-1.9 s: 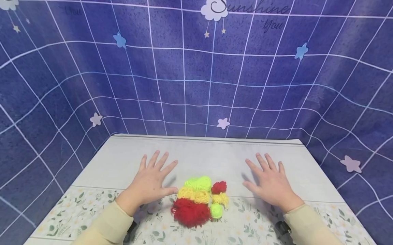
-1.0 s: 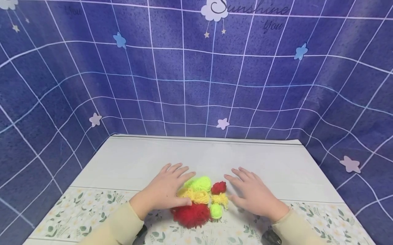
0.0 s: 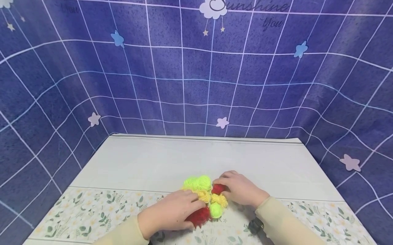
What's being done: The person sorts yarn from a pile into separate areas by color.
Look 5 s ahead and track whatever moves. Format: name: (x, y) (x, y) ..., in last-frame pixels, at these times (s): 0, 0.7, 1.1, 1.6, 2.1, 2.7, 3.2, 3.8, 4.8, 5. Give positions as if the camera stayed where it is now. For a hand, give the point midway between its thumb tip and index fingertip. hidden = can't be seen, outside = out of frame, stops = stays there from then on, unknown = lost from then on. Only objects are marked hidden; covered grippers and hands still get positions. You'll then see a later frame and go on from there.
small red yarn bundle: (219, 189) (224, 188) (231, 184) (255, 180) (282, 178) (278, 184) stops
large red yarn bundle: (198, 216) (197, 219) (197, 220) (197, 221) (197, 220) (197, 220) (197, 218) (222, 195) (273, 178) (273, 178)
left hand: (197, 217) (196, 221) (197, 221) (197, 222) (196, 222) (196, 221) (198, 220) (223, 197) (268, 178) (269, 177)
right hand: (213, 188) (217, 190) (225, 186) (249, 182) (275, 181) (271, 185) (268, 184) (269, 182) (274, 183) (276, 183)

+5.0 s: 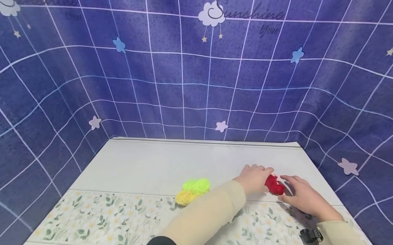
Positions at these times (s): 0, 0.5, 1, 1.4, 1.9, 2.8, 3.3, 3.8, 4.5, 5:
large red yarn bundle: (271, 182) (267, 182) (253, 180) stops
small yellow yarn bundle: (217, 204) (217, 204) (217, 204) (217, 204) (217, 204) (217, 203) (217, 200) (216, 178) (205, 157) (203, 154)
large yellow yarn bundle: (185, 197) (185, 197) (185, 197) (185, 197) (185, 197) (187, 205) (186, 205) (182, 209) stops
left hand: (267, 180) (263, 183) (244, 181) (218, 182) (194, 197) (192, 209) stops
right hand: (274, 186) (273, 184) (262, 180) (243, 185) (223, 193) (214, 204) (216, 202) (213, 179) (202, 157) (200, 153)

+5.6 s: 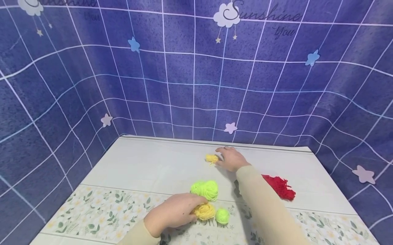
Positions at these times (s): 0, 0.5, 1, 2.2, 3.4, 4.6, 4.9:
large yellow yarn bundle: (204, 212) (203, 190) (206, 158) (200, 154) (195, 156) stops
left hand: (199, 210) (198, 187) (200, 157) (198, 159) (205, 187) (208, 192) (202, 188)
right hand: (211, 156) (214, 157) (217, 158) (219, 164) (215, 202) (213, 218) (213, 218)

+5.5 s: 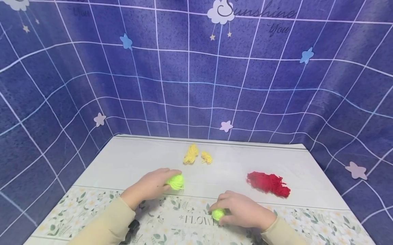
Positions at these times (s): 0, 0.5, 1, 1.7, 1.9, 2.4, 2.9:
neon green yarn skein: (176, 182) (146, 178) (137, 179) stops
small neon green yarn ball: (217, 214) (218, 214) (217, 214) (200, 201) (185, 195) (155, 178) (150, 176)
left hand: (172, 179) (143, 176) (134, 177) stops
right hand: (209, 217) (209, 216) (209, 216) (191, 204) (177, 197) (148, 178) (143, 176)

